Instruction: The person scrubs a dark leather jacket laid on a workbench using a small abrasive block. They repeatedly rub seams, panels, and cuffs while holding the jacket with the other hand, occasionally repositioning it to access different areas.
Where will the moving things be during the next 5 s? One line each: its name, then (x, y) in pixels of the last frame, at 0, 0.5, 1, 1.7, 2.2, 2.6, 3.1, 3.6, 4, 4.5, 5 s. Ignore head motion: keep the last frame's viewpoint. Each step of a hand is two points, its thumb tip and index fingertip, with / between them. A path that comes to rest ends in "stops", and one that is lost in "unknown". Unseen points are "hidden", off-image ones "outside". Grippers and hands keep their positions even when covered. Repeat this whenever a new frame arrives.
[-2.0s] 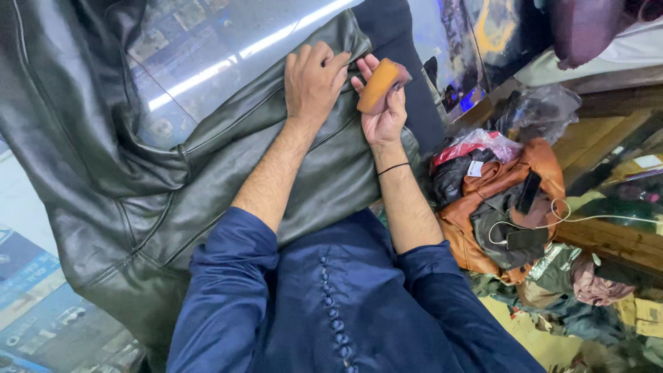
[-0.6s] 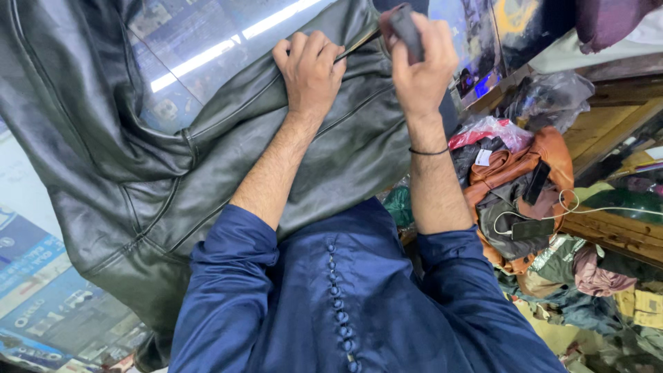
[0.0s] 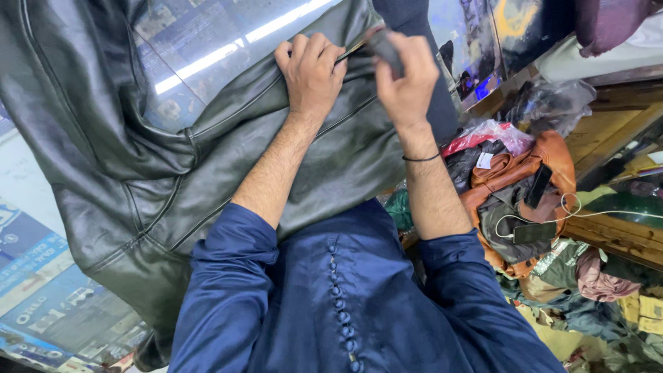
dark green leather jacket: (209, 171) (214, 168) (221, 167) (229, 167) (235, 164) (240, 159) (246, 162) (254, 162) (253, 165) (247, 168) (249, 174)
orange and dark sponge block: (383, 49) (388, 77) (356, 84) (357, 79) (392, 56) (378, 64) (374, 84) (379, 79) (399, 74) (375, 77) (385, 72)
left hand: (346, 59)/(343, 52) (315, 80)/(305, 69) (320, 85)/(315, 71) (335, 76)/(329, 70) (338, 75)/(333, 69) (343, 73)/(338, 64) (327, 90)/(318, 80) (334, 90)/(327, 85) (331, 93)/(323, 83) (314, 106)/(301, 94) (315, 108)/(306, 102)
right hand: (383, 57)/(392, 36) (384, 77)/(395, 61) (360, 92)/(366, 73) (363, 80)/(369, 61) (383, 66)/(388, 44) (388, 61)/(394, 43) (371, 86)/(377, 70) (373, 84)/(377, 66) (396, 75)/(401, 57) (393, 89)/(378, 69) (402, 87)/(385, 64)

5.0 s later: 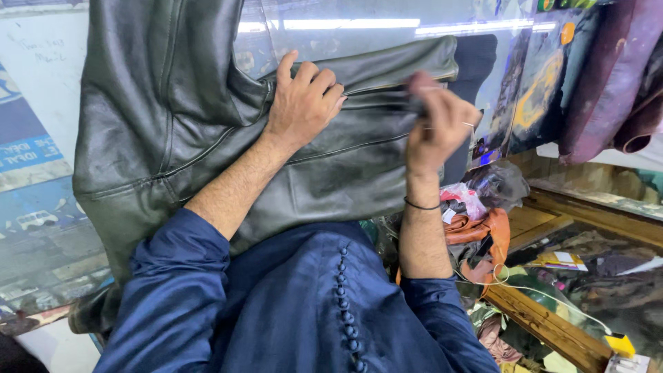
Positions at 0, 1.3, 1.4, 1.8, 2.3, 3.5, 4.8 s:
dark green leather jacket: (251, 137) (247, 140) (246, 138) (240, 136) (226, 126) (112, 126) (103, 139)
orange and dark sponge block: (420, 95) (360, 117) (344, 123) (342, 120) (379, 95) (515, 48) (495, 71)
left hand: (341, 100)/(336, 91) (339, 109)/(332, 105) (336, 107)/(328, 106) (327, 110)/(322, 104) (310, 100)/(306, 93) (181, 42)/(163, 32) (156, 60)/(143, 40)
right hand: (427, 114)/(424, 88) (370, 135)/(370, 110) (359, 140)/(358, 114) (355, 134)/(356, 107) (368, 104)/(378, 80) (514, 46)/(527, 35) (487, 78)/(496, 67)

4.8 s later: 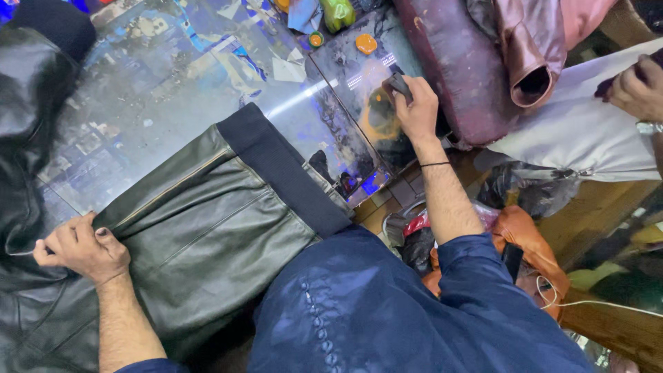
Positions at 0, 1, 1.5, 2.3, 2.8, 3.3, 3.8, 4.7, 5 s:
dark green leather jacket: (78, 300) (77, 295) (84, 294) (106, 270) (126, 246) (138, 239) (146, 226) (153, 207) (153, 196)
orange and dark sponge block: (397, 87) (388, 106) (402, 86) (425, 89) (317, 188) (322, 177) (327, 168) (329, 162) (330, 161)
left hand: (98, 230)/(98, 218) (99, 222)/(99, 213) (104, 217)/(102, 205) (129, 207)/(127, 195) (156, 192)/(152, 176) (170, 176)/(166, 161) (180, 163)/(176, 151) (185, 150)/(182, 140) (210, 154)/(203, 145)
right hand: (395, 96)/(394, 84) (398, 107)/(385, 98) (406, 93)/(405, 80) (422, 90)/(427, 76) (324, 185)/(316, 164) (331, 168)/(326, 149) (336, 156)/(329, 137) (338, 147)/(331, 130) (341, 146)/(332, 128)

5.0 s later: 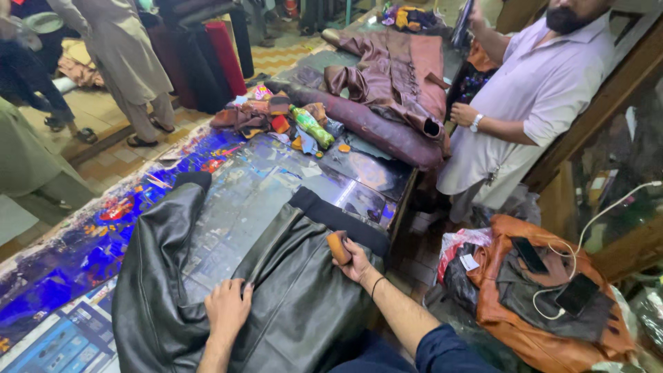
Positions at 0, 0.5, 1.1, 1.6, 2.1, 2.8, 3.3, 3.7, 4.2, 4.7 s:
dark green leather jacket: (207, 342) (230, 336) (234, 348) (236, 363) (226, 363) (238, 369) outside stops
orange and dark sponge block: (339, 247) (341, 247) (346, 247) (351, 251) (303, 277) (313, 284) (302, 299) (293, 299) (296, 286) (295, 286)
left hand: (249, 284)/(241, 281) (235, 298)/(222, 286) (239, 297)/(231, 286) (248, 306)/(236, 292) (264, 297)/(252, 289) (277, 305)/(270, 298) (275, 306)/(265, 304) (278, 307)/(270, 306) stops
right hand: (341, 231)/(330, 225) (343, 233)/(334, 227) (348, 232)/(337, 229) (353, 239)/(342, 236) (305, 262)/(285, 265) (322, 273)/(303, 269) (303, 301)/(298, 290) (294, 302)/(289, 292) (298, 291)/(292, 280) (298, 286)/(295, 274)

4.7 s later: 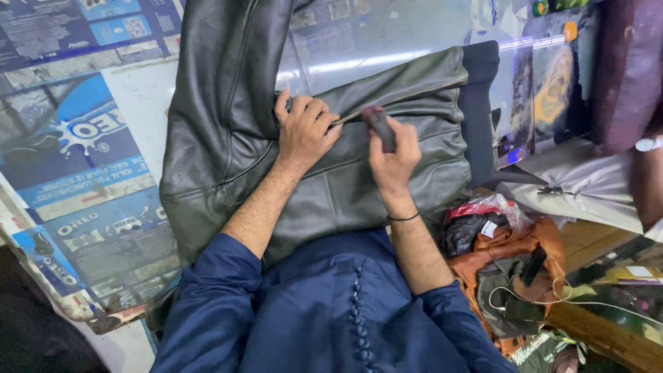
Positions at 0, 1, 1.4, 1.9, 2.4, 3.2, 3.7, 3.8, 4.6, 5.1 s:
dark green leather jacket: (271, 150) (253, 149) (253, 149) (256, 147) (253, 146) (261, 146) (254, 145) (255, 152) (275, 161) (274, 163)
orange and dark sponge block: (378, 127) (362, 138) (357, 136) (359, 131) (340, 136) (340, 149) (346, 148) (349, 148) (329, 139) (332, 134)
left hand: (339, 127)/(334, 121) (325, 127)/(316, 110) (326, 129)/(319, 118) (328, 128)/(320, 118) (324, 128)/(318, 120) (273, 116)/(266, 100) (278, 122)/(266, 103) (290, 127)/(277, 101) (304, 130)/(298, 117) (308, 131)/(297, 118)
right hand: (380, 129)/(390, 117) (360, 139)/(369, 127) (353, 138)/(362, 126) (356, 140)/(364, 123) (345, 137)/(353, 121) (345, 142)/(351, 125) (348, 143)/(353, 125) (353, 145)/(357, 127) (325, 141)/(333, 128) (331, 138)/(339, 121)

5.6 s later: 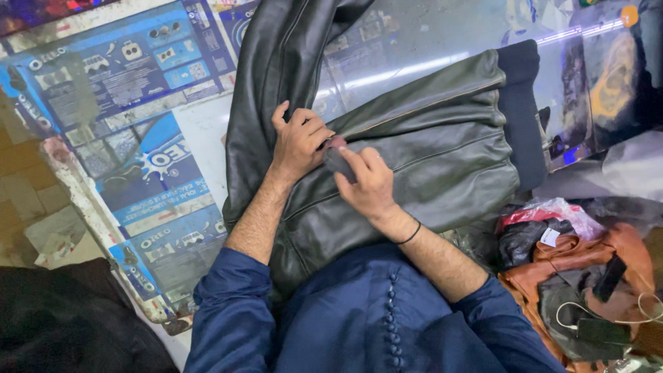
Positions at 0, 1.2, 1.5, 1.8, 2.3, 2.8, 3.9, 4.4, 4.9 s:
dark green leather jacket: (313, 178) (315, 181) (314, 179) (311, 180) (304, 161) (278, 139) (259, 160) (275, 156) (276, 159)
orange and dark sponge block: (339, 159) (386, 142) (378, 142) (410, 127) (498, 163) (471, 151) (469, 119) (473, 116) (476, 112)
left hand: (337, 141)/(330, 136) (348, 145)/(340, 138) (347, 144)/(339, 137) (342, 147)/(336, 135) (287, 95)/(244, 63) (217, 29)/outside (431, 34)/(424, 29) (434, 77)/(448, 62) (432, 175)/(438, 138)
right hand: (344, 168)/(346, 146) (380, 149)/(384, 132) (377, 150)/(380, 130) (408, 132)/(418, 117) (510, 164)/(519, 154) (484, 149)/(489, 136) (484, 116)/(482, 100) (486, 115)/(486, 97) (493, 111)/(493, 92)

